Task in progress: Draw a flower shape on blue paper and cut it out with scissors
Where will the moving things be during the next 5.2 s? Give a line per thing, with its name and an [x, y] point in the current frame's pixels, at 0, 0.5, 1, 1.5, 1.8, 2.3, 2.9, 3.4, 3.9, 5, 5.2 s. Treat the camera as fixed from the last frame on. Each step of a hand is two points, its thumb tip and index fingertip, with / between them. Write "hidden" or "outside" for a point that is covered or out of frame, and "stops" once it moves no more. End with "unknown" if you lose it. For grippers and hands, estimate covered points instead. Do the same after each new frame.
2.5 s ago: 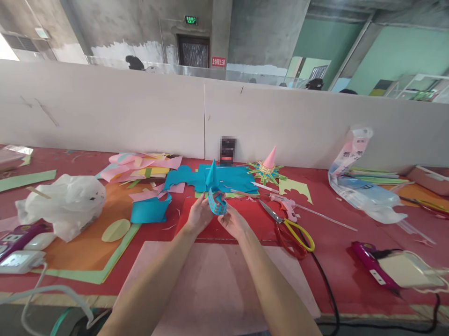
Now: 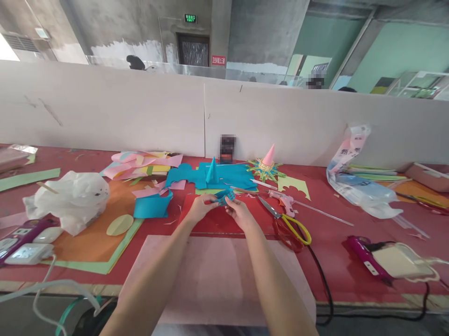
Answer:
curled blue fringed paper strip: [224, 197] [222, 202] [215, 210] [229, 193] [223, 193] [219, 179] [216, 169] [211, 175] [213, 173] [190, 154] [187, 139]
left hand: [220, 204]/[218, 202] [208, 193]/[212, 188] [216, 200]/[217, 200] [211, 192]/[212, 191] [219, 199]/[219, 198] [216, 179]/[217, 181] [216, 168]/[214, 172] [216, 180]/[214, 183] [214, 174]/[214, 178] [190, 159]/[190, 161] [187, 150]/[187, 152]
right hand: [226, 198]/[226, 200] [230, 201]/[229, 206] [221, 214]/[226, 220] [232, 193]/[233, 201] [225, 197]/[226, 203] [227, 192]/[225, 189] [226, 193]/[223, 195] [225, 193]/[222, 196] [228, 191]/[223, 198] [213, 173]/[216, 171] [206, 172]/[209, 170]

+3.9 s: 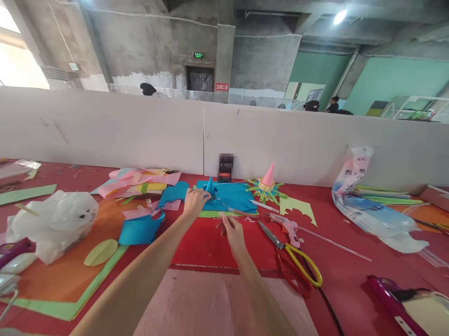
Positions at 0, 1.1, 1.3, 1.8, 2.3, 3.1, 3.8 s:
curled blue fringed paper strip: [208, 194] [185, 180] [181, 167] [185, 201] [178, 207] [164, 218] [164, 218]
blue paper cone: [210, 188] [209, 191] [201, 191] [190, 202] [185, 201] [175, 199] [175, 199]
left hand: [210, 195]/[210, 199] [185, 179]/[186, 181] [182, 170]/[182, 172] [183, 192]/[184, 196] [193, 197]/[195, 198] [193, 206]/[199, 206] [217, 209]/[218, 203]
right hand: [224, 215]/[219, 222] [209, 193]/[214, 191] [201, 193]/[206, 190] [185, 211]/[189, 200] [223, 203]/[223, 200] [230, 204]/[229, 206] [229, 212]/[227, 208]

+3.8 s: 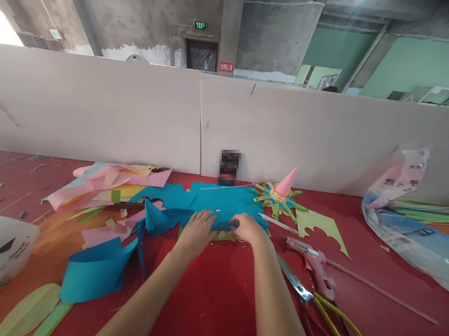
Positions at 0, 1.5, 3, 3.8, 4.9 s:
large blue paper sheet: [221, 211] [221, 209] [222, 202] [233, 225] [302, 223]
left hand: [216, 229]/[218, 218] [206, 215]/[207, 219] [177, 203]/[194, 206] [187, 235]/[208, 232] [189, 256]/[201, 241]
right hand: [232, 233]/[229, 226] [247, 197]/[244, 197] [256, 190]/[260, 173] [276, 222]/[303, 195] [310, 271]/[304, 259]

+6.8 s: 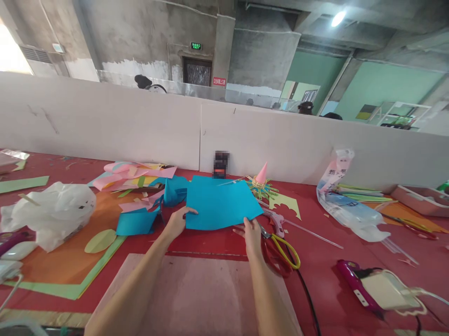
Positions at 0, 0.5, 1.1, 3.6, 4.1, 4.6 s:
large blue paper sheet: [220, 204] [214, 199] [226, 202] [218, 234] [220, 265] [216, 224]
left hand: [191, 219]/[197, 213] [193, 212]/[192, 209] [200, 221]/[202, 210] unknown

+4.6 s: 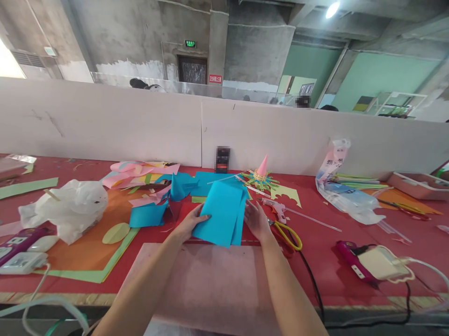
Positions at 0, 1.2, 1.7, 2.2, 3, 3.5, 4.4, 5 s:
large blue paper sheet: [222, 214] [217, 238] [222, 240] [225, 248] [224, 241] stops

